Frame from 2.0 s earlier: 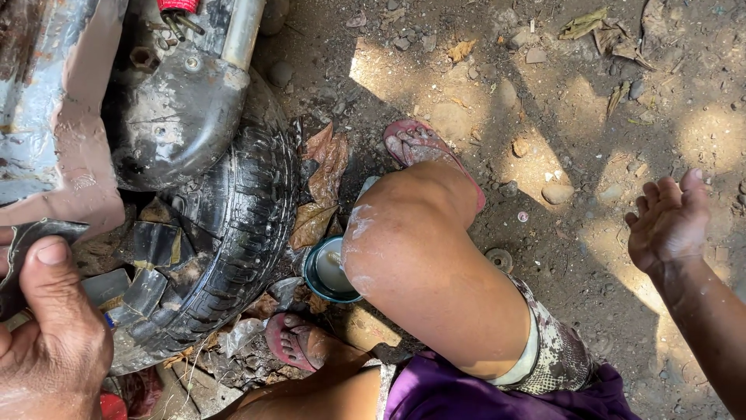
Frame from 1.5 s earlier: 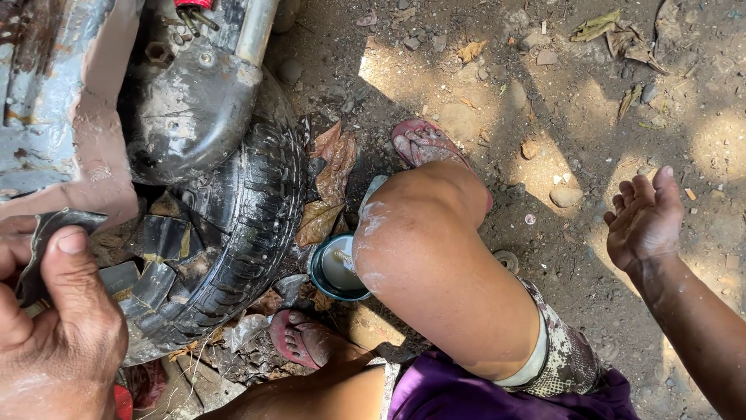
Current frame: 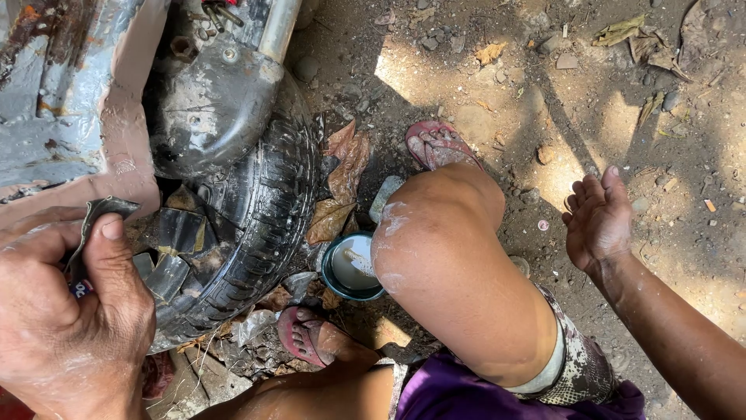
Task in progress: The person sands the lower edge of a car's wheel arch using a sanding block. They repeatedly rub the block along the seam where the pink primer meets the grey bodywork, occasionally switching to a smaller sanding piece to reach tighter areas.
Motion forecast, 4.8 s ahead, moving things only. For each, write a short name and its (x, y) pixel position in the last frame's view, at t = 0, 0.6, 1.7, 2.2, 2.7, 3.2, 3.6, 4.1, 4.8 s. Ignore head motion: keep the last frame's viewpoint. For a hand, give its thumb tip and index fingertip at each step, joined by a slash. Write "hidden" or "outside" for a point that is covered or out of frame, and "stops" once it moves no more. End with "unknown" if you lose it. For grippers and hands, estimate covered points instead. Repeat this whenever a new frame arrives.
folded dark sandpaper: (91, 224) (88, 229) (99, 217) (76, 210) (73, 204) (68, 263) hidden hidden hidden
left hand: (100, 228)/(104, 235) (96, 226)/(94, 238) (108, 207)/(101, 227) (88, 214)/(74, 227) (86, 205)/(70, 217) (83, 255)/(49, 242) outside outside/(105, 409) outside/(113, 395)
right hand: (618, 171)/(584, 174) (678, 182)/(638, 186) (520, 161)/(481, 171) (539, 175)/(482, 188) (507, 201)/(480, 216) (708, 87)/(473, 82) unknown

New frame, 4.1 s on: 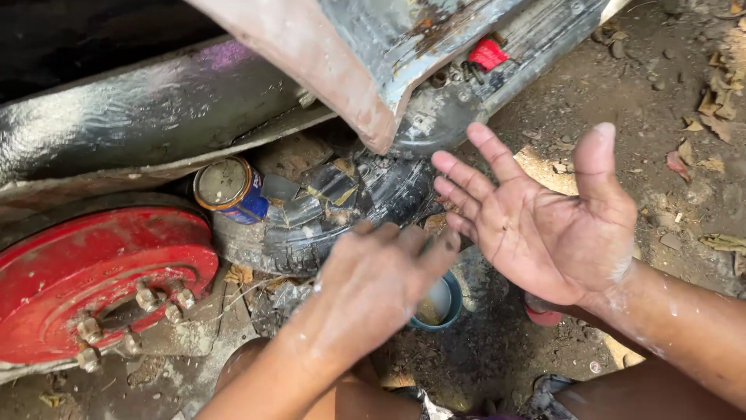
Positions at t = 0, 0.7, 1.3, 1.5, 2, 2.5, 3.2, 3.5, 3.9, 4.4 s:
left hand: (426, 260)/(443, 224) (352, 254)/(374, 229) (385, 232)/(394, 234) (410, 261)/(413, 274) (417, 310)/(414, 313) (429, 177)/(428, 181) (430, 103)/(422, 97) (424, 116)/(414, 120) (413, 119)/(402, 121) (414, 116)/(406, 117)
right hand: (601, 127)/(472, 132) (424, 308)/(417, 296) (419, 269)/(416, 271) (423, 192)/(420, 201) (491, 159)/(427, 158) (447, 168)/(434, 163) (400, 152)/(397, 152) (397, 150)/(397, 147) (394, 150)/(393, 152) (387, 151)/(384, 154)

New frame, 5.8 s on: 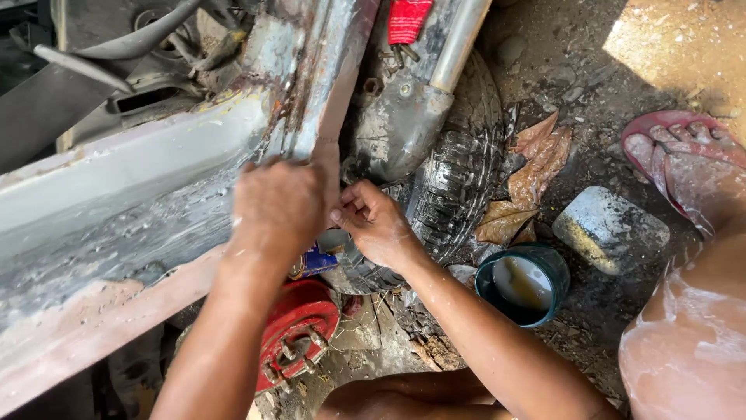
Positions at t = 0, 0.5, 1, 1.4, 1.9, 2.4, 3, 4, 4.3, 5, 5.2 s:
folded dark sandpaper: hidden hidden hidden hidden (242, 207) (247, 203) (259, 200) hidden hidden hidden hidden
left hand: (313, 188)/(317, 195) (308, 185)/(313, 194) (331, 185)/(330, 192) (330, 184)/(333, 195) (255, 204)/(236, 217) (260, 201)/(241, 218) (269, 197)/(251, 211) (315, 180)/(321, 179) (315, 185)/(317, 194) (333, 179)/(332, 187) (322, 179)/(321, 187)
right hand: (333, 214)/(339, 202) (332, 212)/(338, 204) (331, 212)/(337, 204) (333, 212)/(339, 204) (333, 222)/(324, 181) (327, 244)/(316, 183) (333, 249)/(321, 195) (321, 218)/(353, 168) (322, 222)/(347, 170) (326, 221)/(340, 183) (327, 215)/(352, 169)

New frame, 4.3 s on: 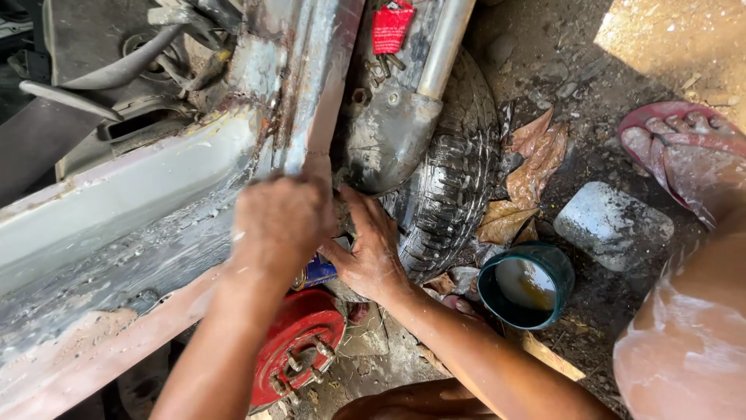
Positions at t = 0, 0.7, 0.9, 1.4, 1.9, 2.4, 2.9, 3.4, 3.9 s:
left hand: (305, 202)/(309, 211) (323, 195)/(323, 203) (312, 196)/(313, 204) (328, 195)/(326, 203) (324, 194)/(324, 207) (312, 198)/(316, 207) (312, 195)/(313, 201) (324, 199)/(327, 205) (317, 197)/(319, 208)

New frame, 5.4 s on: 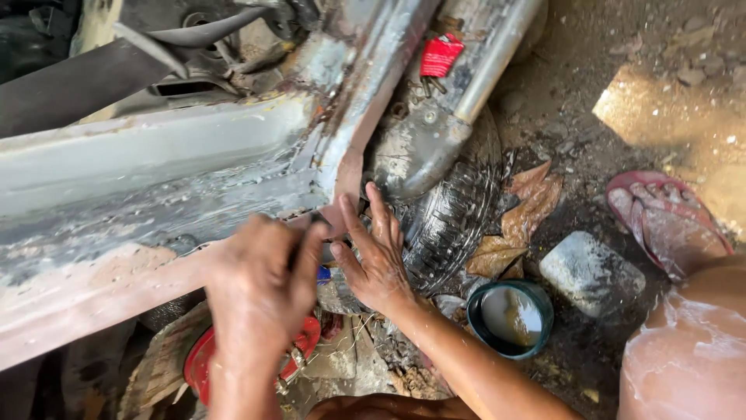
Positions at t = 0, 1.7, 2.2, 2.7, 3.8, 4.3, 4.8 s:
left hand: (314, 224)/(299, 255) (326, 292)/(329, 294) (324, 295)/(323, 300) (321, 302)/(320, 305) (331, 304)/(329, 306) (326, 309)/(323, 311) (334, 305)/(337, 293)

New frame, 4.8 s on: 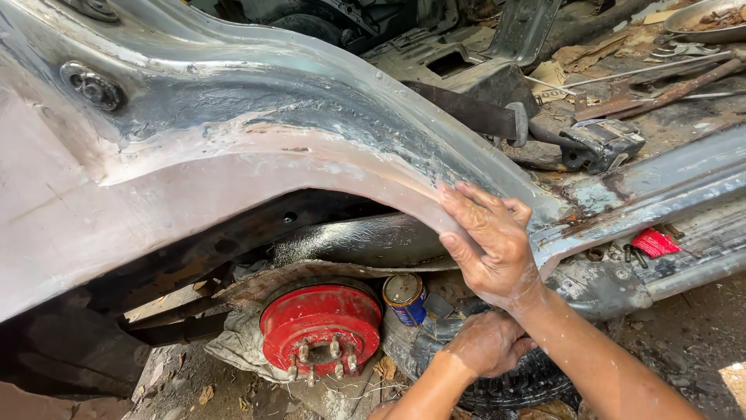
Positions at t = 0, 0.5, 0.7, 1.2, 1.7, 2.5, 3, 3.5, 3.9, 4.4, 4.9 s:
left hand: (526, 346)/(528, 340) (532, 352)/(520, 350) (531, 350)/(518, 349) (526, 347)/(515, 347) (524, 342)/(525, 335) (574, 317)/(565, 311) (632, 279)/(630, 275) (614, 277)/(612, 275) (616, 284)/(611, 277) (608, 274)/(601, 275) (604, 280)/(592, 280)
right hand: (442, 236)/(437, 200) (360, 176)/(332, 138) (322, 180)/(291, 123) (362, 186)/(345, 134) (438, 215)/(435, 174) (578, 303)/(564, 295) (595, 298)/(604, 286) (579, 291)/(579, 277) (554, 293)/(560, 280) (547, 290)/(548, 279) (558, 289)/(563, 275)

